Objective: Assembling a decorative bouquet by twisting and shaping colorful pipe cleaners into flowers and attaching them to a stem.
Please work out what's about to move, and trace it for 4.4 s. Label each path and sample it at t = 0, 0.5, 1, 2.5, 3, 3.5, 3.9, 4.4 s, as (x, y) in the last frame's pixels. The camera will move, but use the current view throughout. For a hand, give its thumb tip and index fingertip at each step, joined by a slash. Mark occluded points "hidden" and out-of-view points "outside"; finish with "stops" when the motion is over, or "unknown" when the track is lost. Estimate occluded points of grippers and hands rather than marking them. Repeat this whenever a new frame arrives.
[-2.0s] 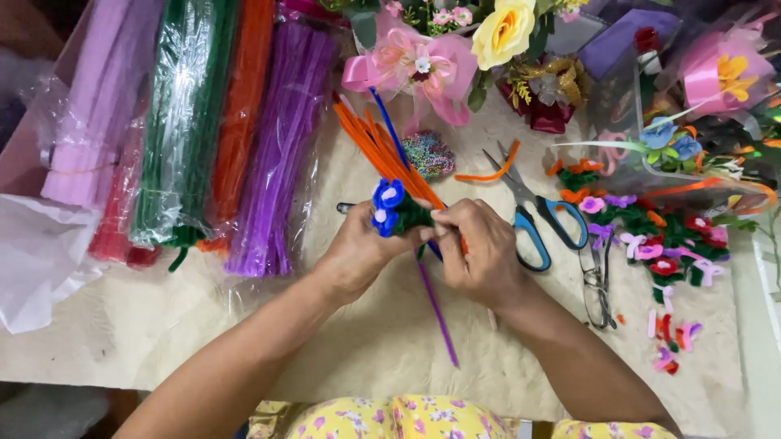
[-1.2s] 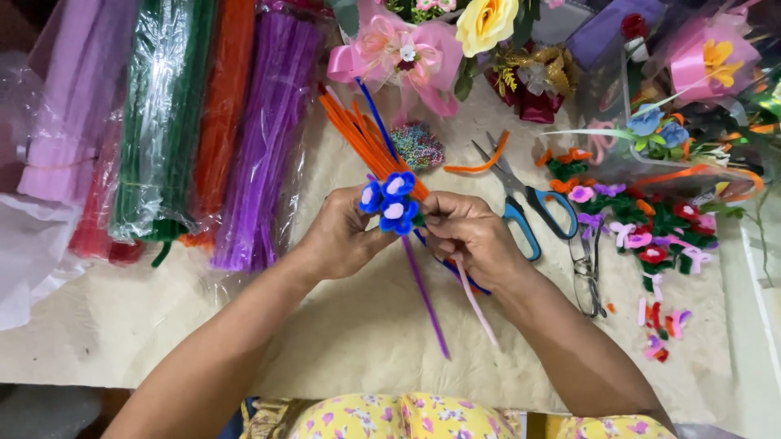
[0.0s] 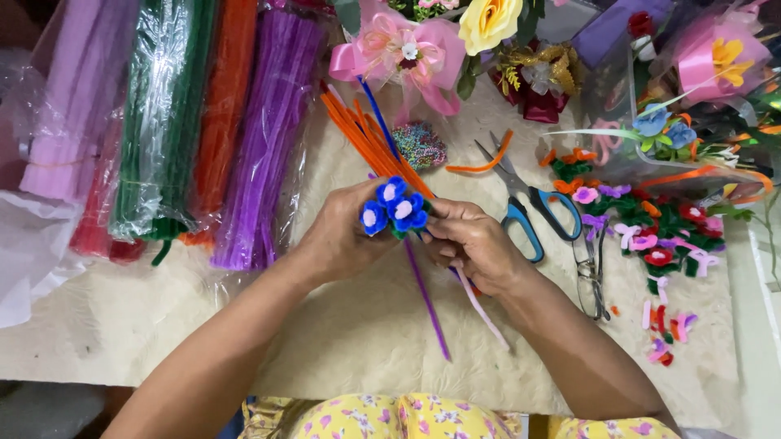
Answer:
blue pipe cleaner flower bouquet: (395, 210) (387, 205) (386, 222) (392, 194) (389, 187) (382, 184) stops
light pink pipe cleaner: (477, 301) (472, 287) (467, 271) hidden hidden hidden hidden hidden
left hand: (401, 227)/(406, 207) (406, 226)/(408, 204) (412, 222)/(411, 219) (416, 227)/(416, 202) (419, 220)/(419, 200) (420, 214)/(419, 198) (421, 216)/(418, 198) (423, 221)/(418, 197)
right hand: (428, 226)/(410, 219) (430, 215)/(424, 232) (421, 221)/(414, 222) (434, 220)/(429, 218) (438, 222)/(427, 216) (435, 220)/(425, 217) (433, 216)/(422, 224) (428, 216)/(423, 207)

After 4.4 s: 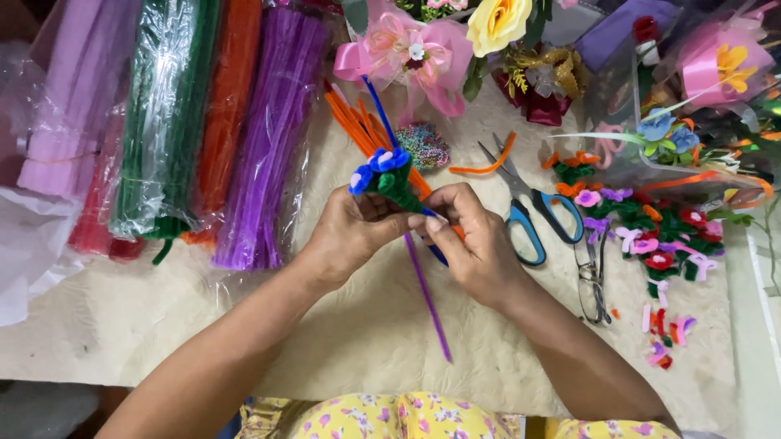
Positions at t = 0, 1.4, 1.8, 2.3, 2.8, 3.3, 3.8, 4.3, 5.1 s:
blue pipe cleaner flower bouquet: (387, 178) (398, 192) (390, 194) (380, 195) (382, 207) (407, 193) (413, 192) (429, 206) (487, 140)
light pink pipe cleaner: hidden (474, 294) (483, 290) (478, 289) (474, 287) (459, 317) (458, 323) (459, 289) (466, 249)
left hand: (427, 222)/(422, 198) (409, 222)/(412, 204) (417, 223)/(416, 203) (428, 223)/(417, 200) (430, 230)/(416, 207) (431, 236)/(429, 203) (439, 240)/(432, 205) (427, 221)/(416, 210) (487, 164)/(487, 150)
right hand: (432, 218)/(427, 209) (439, 230)/(427, 226) (438, 222)/(432, 235) (434, 217)/(436, 245) (435, 228)/(426, 235) (427, 237)/(435, 259) (424, 230)/(432, 251) (466, 210)/(452, 170) (527, 164)/(532, 165)

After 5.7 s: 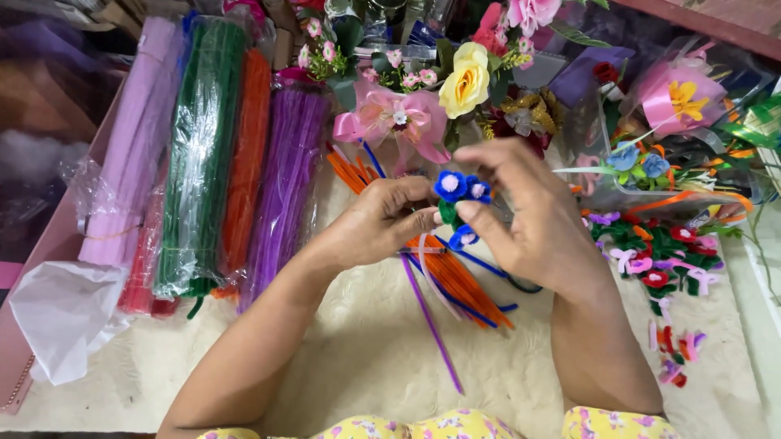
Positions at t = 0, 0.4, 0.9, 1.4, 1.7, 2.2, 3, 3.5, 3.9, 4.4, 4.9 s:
blue pipe cleaner flower bouquet: (459, 205) (451, 204) (446, 209) (452, 211) (451, 219) (446, 231) (411, 160) (386, 214) stops
light pink pipe cleaner: (432, 278) (432, 276) (433, 269) (426, 275) (428, 278) (428, 286) (492, 279) (440, 242) hidden hidden hidden
left hand: (447, 216)/(444, 221) (435, 208)/(432, 202) (431, 209)/(428, 208) (432, 214)/(445, 203) (436, 223)/(437, 228) (442, 238)/(439, 240) (422, 190)/(425, 170) (426, 227)/(424, 216) (411, 228)/(414, 226) (404, 236)/(402, 234) (404, 235)/(400, 236)
right hand: (466, 201)/(458, 157) (459, 200)/(454, 181) (478, 184)/(470, 182) (457, 210)/(456, 188) (456, 206)/(462, 193) (441, 211)/(449, 203) (451, 213)/(442, 222) (452, 248)/(448, 259) (430, 245)/(424, 225) (421, 246)/(407, 236) (423, 249)/(403, 244)

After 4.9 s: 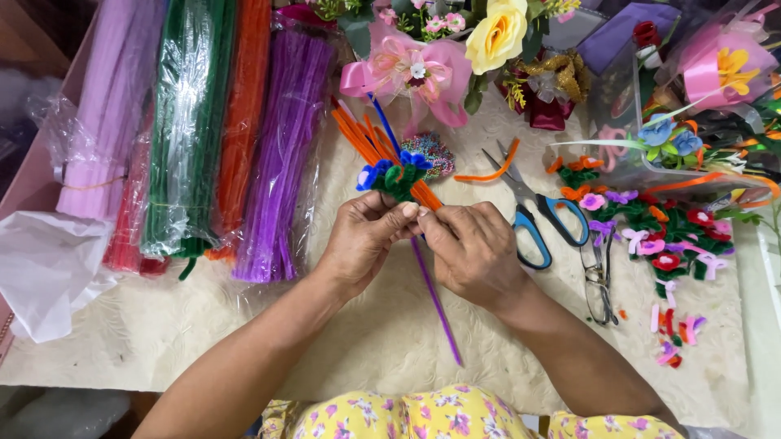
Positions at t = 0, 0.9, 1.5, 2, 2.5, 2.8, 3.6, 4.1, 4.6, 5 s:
blue pipe cleaner flower bouquet: (394, 177) (387, 181) (384, 187) (390, 180) (387, 192) (386, 186) (381, 184) (379, 181) (359, 170) (370, 189)
blue-handled scissors: (528, 204) (528, 204) (528, 204) (528, 204) (528, 204) (528, 204) (526, 201) (556, 196) (598, 278) (466, 286)
light pink pipe cleaner: hidden hidden hidden hidden hidden (493, 238) (476, 231) (482, 231) (489, 193) (510, 190)
left hand: (415, 205)/(410, 206) (426, 206)/(425, 205) (419, 206)/(415, 197) (427, 211)/(421, 206) (417, 212)/(413, 214) (420, 204)/(418, 198) (416, 201)/(404, 191) (407, 200)/(403, 191) (388, 186)/(382, 180) (404, 201)/(387, 198)
right hand: (438, 221)/(416, 215) (434, 215)/(431, 219) (435, 213)/(433, 224) (436, 215)/(438, 232) (435, 212)/(439, 231) (438, 223)/(439, 226) (535, 242)/(555, 214) (586, 221)/(591, 204) (591, 295)/(581, 248) (474, 315)/(451, 310)

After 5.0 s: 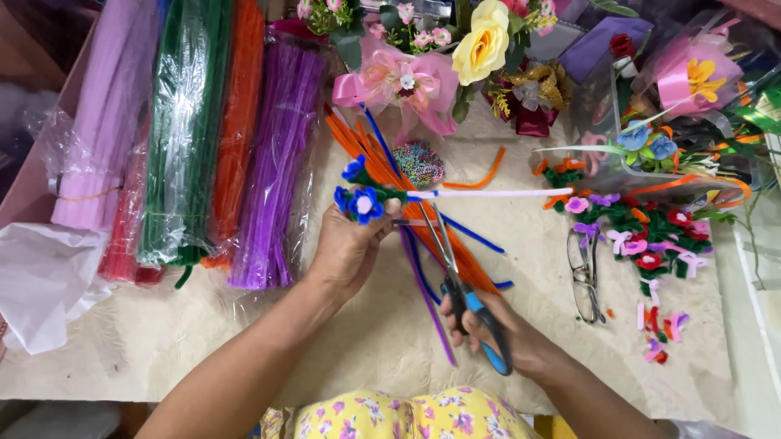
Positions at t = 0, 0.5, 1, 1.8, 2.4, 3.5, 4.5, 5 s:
blue pipe cleaner flower bouquet: (364, 195) (401, 230) (398, 224) (407, 234) (407, 233) (399, 216) (425, 196) (433, 208)
blue-handled scissors: (459, 288) (464, 276) (455, 263) (458, 262) (458, 260) (451, 256) (514, 215) (515, 211)
light pink pipe cleaner: (498, 194) (531, 225) (556, 210) (545, 190) (532, 183) (490, 179) (498, 179) (498, 179)
left hand: (397, 206)/(381, 203) (432, 244)/(432, 231) (433, 233)/(426, 220) (435, 239)/(432, 219) (437, 232)/(435, 211) (431, 233)/(420, 222) (423, 226)/(419, 231) (430, 224)/(442, 220)
right hand: (467, 316)/(444, 312) (473, 308)/(437, 297) (450, 304)/(432, 274) (443, 296)/(442, 300) (437, 286)/(449, 298) (432, 280)/(451, 306) (508, 240)/(544, 236) (518, 250)/(552, 232)

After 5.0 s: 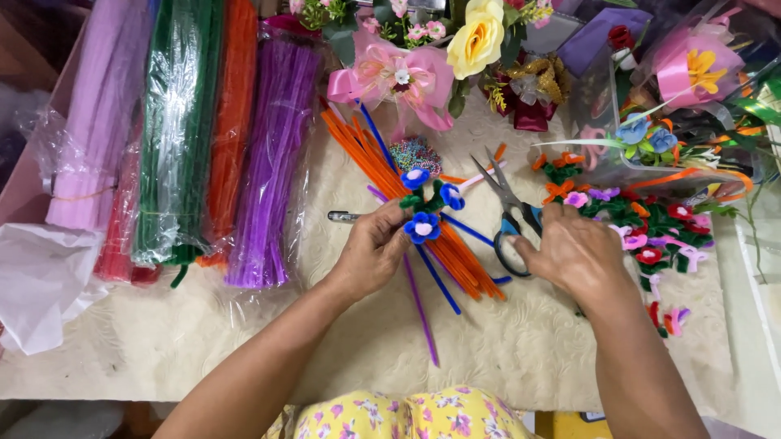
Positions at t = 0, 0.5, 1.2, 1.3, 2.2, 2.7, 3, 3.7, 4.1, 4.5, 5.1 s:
blue pipe cleaner flower bouquet: (428, 205) (426, 215) (430, 212) (431, 215) (423, 212) (415, 199) (375, 165) (382, 165) (390, 172) (402, 191) (300, 148)
light pink pipe cleaner: (476, 179) (476, 179) (476, 179) (476, 179) (476, 179) (476, 179) (476, 179) (482, 208) (504, 218) (540, 207) (537, 215)
slim dark pen: (345, 217) (345, 217) (345, 217) (345, 217) (345, 217) (345, 217) (345, 217) (345, 217) (345, 217) (417, 231) (353, 165)
left hand: (425, 221)/(438, 216) (422, 232)/(434, 237) (423, 241)/(424, 251) (426, 244)/(428, 252) (420, 230)/(425, 228) (413, 219)/(413, 217) (386, 185)/(393, 186) (391, 189)/(391, 186) (395, 195)/(395, 193) (388, 207)/(390, 206) (318, 163)/(323, 155)
right hand: (516, 246)/(550, 228) (426, 239)/(439, 219) (451, 228)/(437, 182) (445, 229)/(435, 192) (436, 229)/(427, 209) (441, 226)/(439, 181) (429, 248)/(425, 225) (454, 222)/(441, 209) (474, 197)/(459, 192) (526, 188)/(502, 174) (511, 214)/(503, 190)

